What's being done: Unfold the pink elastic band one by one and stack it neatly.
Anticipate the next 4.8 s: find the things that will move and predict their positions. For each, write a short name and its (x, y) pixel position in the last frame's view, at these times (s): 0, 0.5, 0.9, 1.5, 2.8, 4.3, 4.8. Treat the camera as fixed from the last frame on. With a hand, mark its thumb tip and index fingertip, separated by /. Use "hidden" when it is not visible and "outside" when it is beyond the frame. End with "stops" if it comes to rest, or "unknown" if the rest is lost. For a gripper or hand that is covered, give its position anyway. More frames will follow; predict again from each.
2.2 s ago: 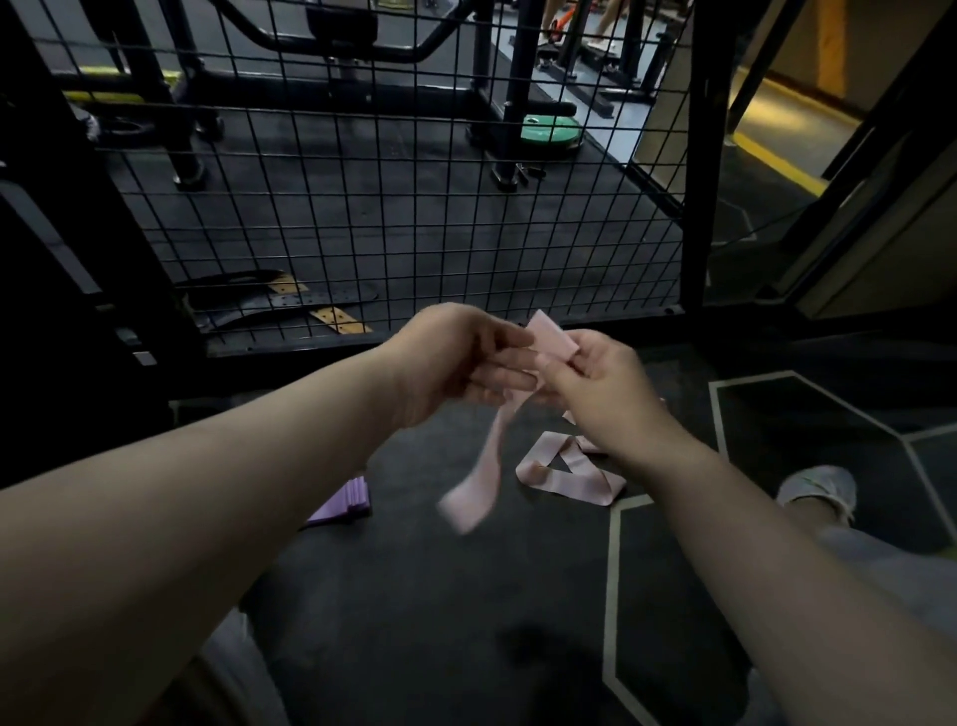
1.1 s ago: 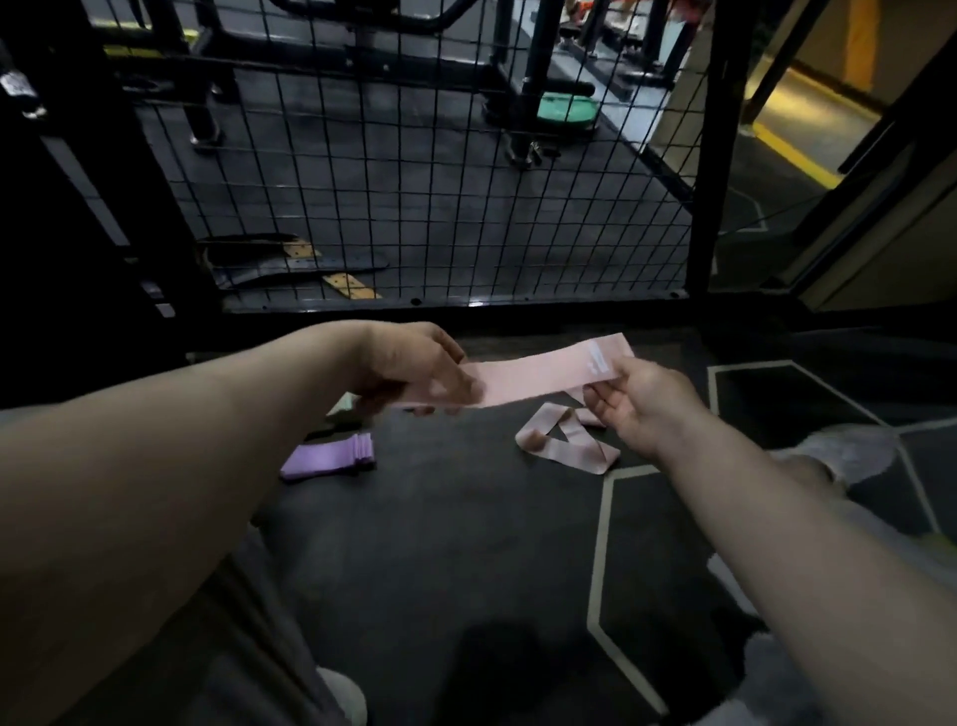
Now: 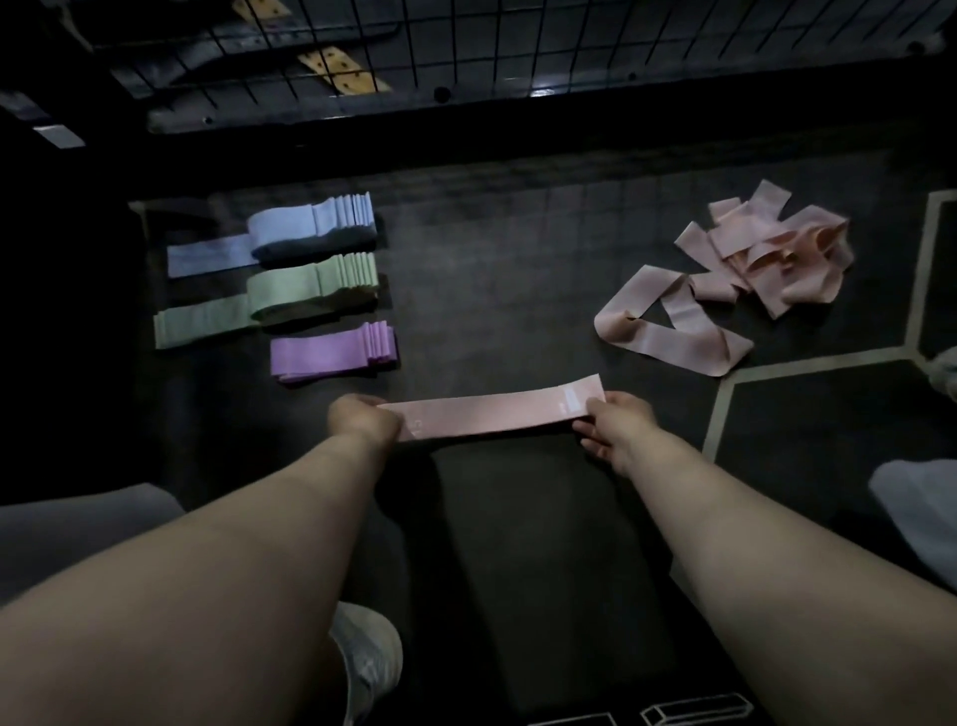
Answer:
pink elastic band: (668, 329) (673, 323) (673, 301) (711, 74) hidden outside outside
left hand: (393, 421)/(391, 407) (385, 422)/(362, 408) (436, 377)/(413, 352) (664, 98)/outside unknown
right hand: (593, 405)/(585, 396) (598, 360)/(605, 334) (655, 311)/(662, 299) unknown

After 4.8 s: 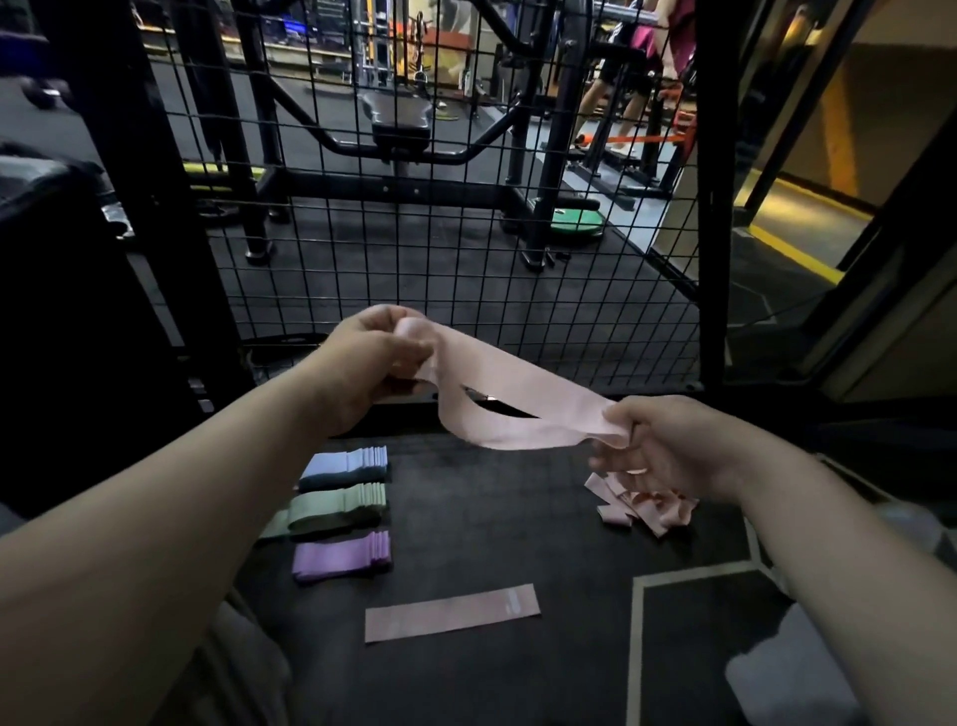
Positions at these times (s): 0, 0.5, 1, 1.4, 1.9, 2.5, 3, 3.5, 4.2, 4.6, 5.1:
pink elastic band: (511, 389) (500, 448) (500, 425) (498, 454) (498, 442) (509, 436) (498, 415) (466, 455) (487, 461) (487, 439) (536, 436)
left hand: (429, 353)/(429, 328) (476, 419)/(477, 391) (502, 397)/(481, 411) (487, 389)/(495, 398) (497, 398)/(503, 399) (485, 372)/(488, 383) (492, 380)/(477, 391) (505, 389)/(503, 398) (475, 419)/(514, 374) (500, 471)/(535, 441) (487, 503)/(495, 496)
right hand: (604, 422)/(584, 436) (538, 365)/(531, 395) (534, 368)/(526, 372) (518, 402)/(526, 388) (520, 380)/(518, 385) (545, 356)/(540, 327) (536, 363)/(538, 326) (493, 408)/(512, 400) (541, 378)/(515, 369) (523, 338)/(518, 342) (651, 323)/(640, 337)

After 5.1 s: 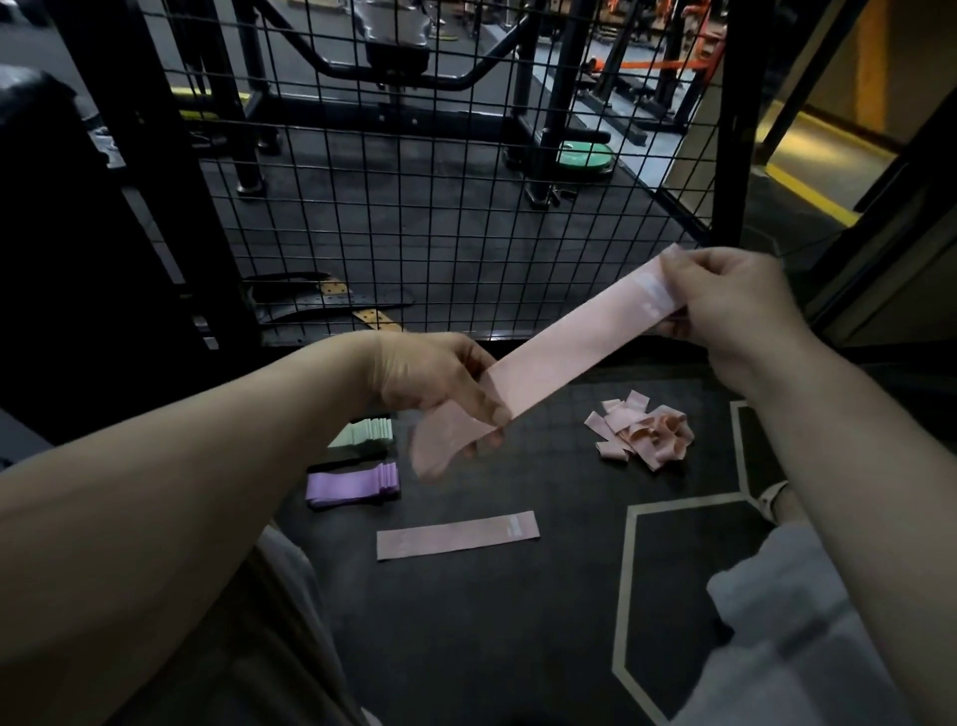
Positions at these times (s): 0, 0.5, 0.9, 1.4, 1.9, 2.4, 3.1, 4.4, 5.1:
pink elastic band: (547, 361) (540, 397) (510, 428) (463, 497) (460, 536) stops
pink elastic band: hidden hidden hidden hidden hidden hidden hidden (626, 399) (595, 340)
left hand: (499, 423)/(505, 418) (449, 414)/(430, 408) (421, 411)/(420, 404) (386, 472)/(370, 482) (392, 527)/(381, 538) (391, 535)/(385, 540) (397, 534)/(384, 538) (502, 452)/(494, 441) (547, 345)/(551, 323)
right hand: (669, 246)/(656, 262) (648, 375)/(642, 383) (606, 420)/(609, 428) (541, 490)/(544, 490) (532, 521)/(534, 520) (535, 520)/(539, 521) (527, 521)/(534, 518) (624, 397)/(626, 397) (602, 312)/(601, 309)

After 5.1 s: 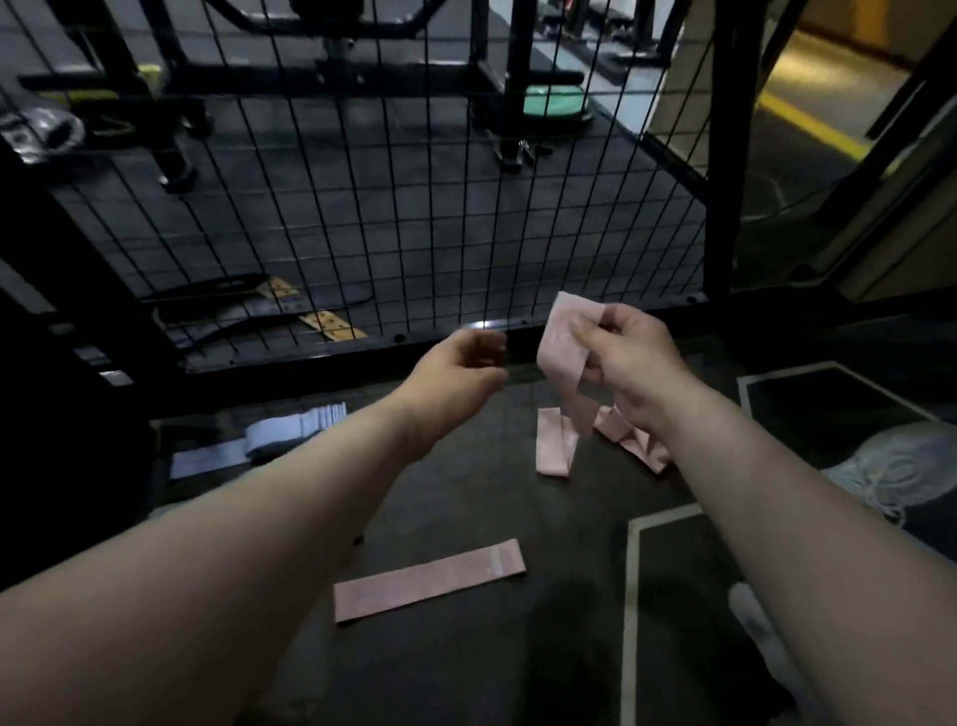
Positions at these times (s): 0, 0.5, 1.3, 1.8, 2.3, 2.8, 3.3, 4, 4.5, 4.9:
pink elastic band: (567, 359) (410, 428) (554, 350) (479, 470) (413, 510) (396, 522) (413, 494) (470, 437) (466, 452) (444, 513)
left hand: (502, 375)/(506, 343) (435, 377)/(464, 372) (374, 415)/(373, 389) (412, 356)/(414, 350) (436, 418)/(439, 380) (446, 481)/(459, 497) (452, 488)/(469, 489) (437, 506)/(427, 497) (345, 456)/(337, 455) (346, 511)/(324, 517)
right hand: (573, 322)/(571, 318) (488, 261)/(461, 266) (761, 285)/(763, 269) (622, 402)/(645, 354) (405, 426)/(428, 427) (443, 341)/(441, 381) (481, 353)/(462, 376) (604, 335)/(599, 351) (592, 423)/(590, 441) (537, 505)/(537, 505)

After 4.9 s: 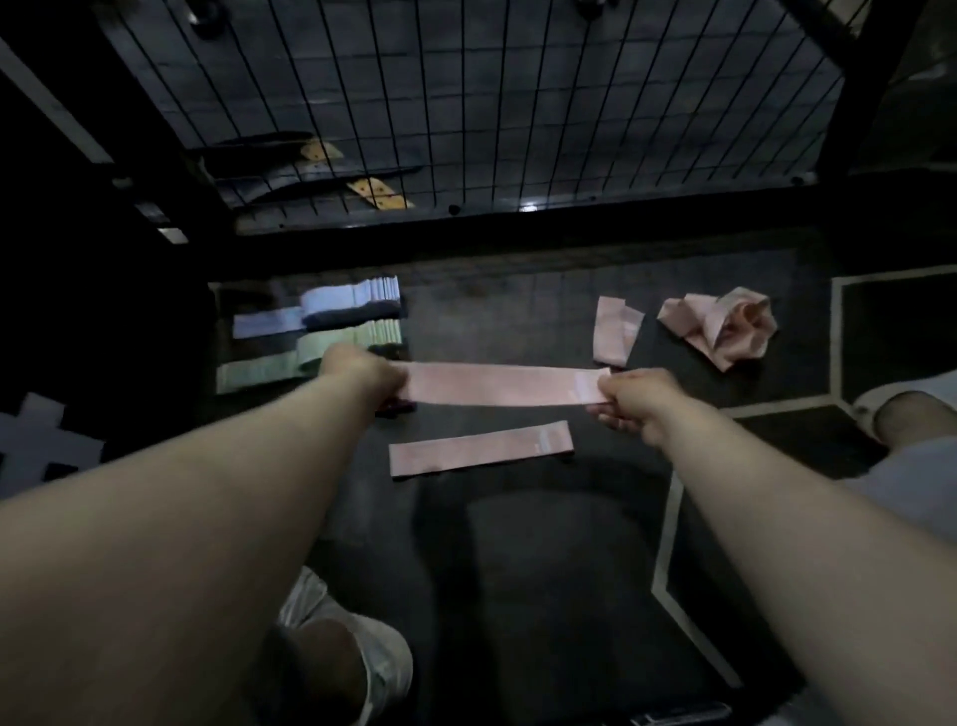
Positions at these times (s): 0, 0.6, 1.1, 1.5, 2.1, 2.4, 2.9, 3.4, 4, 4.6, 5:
pink elastic band: (501, 385) (482, 453) (486, 453) (484, 455) (480, 459) (481, 457) stops
pink elastic band: (615, 331) (615, 331) (615, 331) (615, 331) (615, 331) (615, 331) (614, 331) (585, 238) (523, 165) (454, 290) (555, 226)
left hand: (404, 372)/(383, 375) (402, 447)/(401, 443) (400, 446)/(387, 439) (416, 462)/(418, 436) (389, 465)/(378, 469) (398, 453)/(370, 458) (467, 395)/(448, 375) (540, 291)/(536, 248) (463, 263)/(477, 249) (461, 144)/(504, 144) (442, 113)/(511, 126)
right hand: (601, 383)/(600, 384) (564, 423)/(568, 429) (561, 438)/(570, 406) (570, 436)/(551, 418) (569, 430)/(574, 433) (580, 411)/(587, 408) (604, 346)/(614, 345) (598, 198)/(592, 199) (597, 18)/(602, 12) (451, 243)/(483, 100) (553, 84)/(536, 137)

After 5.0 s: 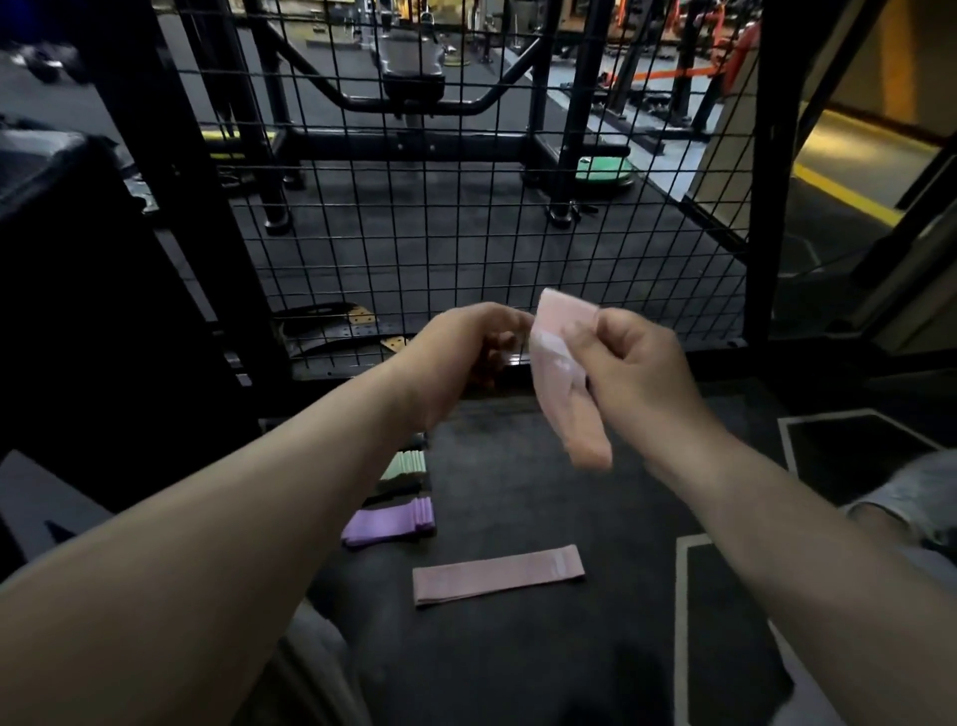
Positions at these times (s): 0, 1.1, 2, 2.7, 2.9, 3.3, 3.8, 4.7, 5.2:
pink elastic band: (567, 382) (608, 351) (599, 373) (530, 489) (519, 523) (500, 562) stops
left hand: (519, 333)/(549, 336) (529, 452)/(528, 428) (456, 388)/(470, 383) (431, 468)/(442, 457) unknown
right hand: (572, 322)/(563, 342) (731, 255)/(711, 248) (746, 357)/(737, 348) (618, 464)/(620, 463) (607, 510)/(597, 511) (579, 547)/(576, 544) (574, 559)/(573, 557) (558, 567)/(569, 532) (577, 554)/(579, 556)

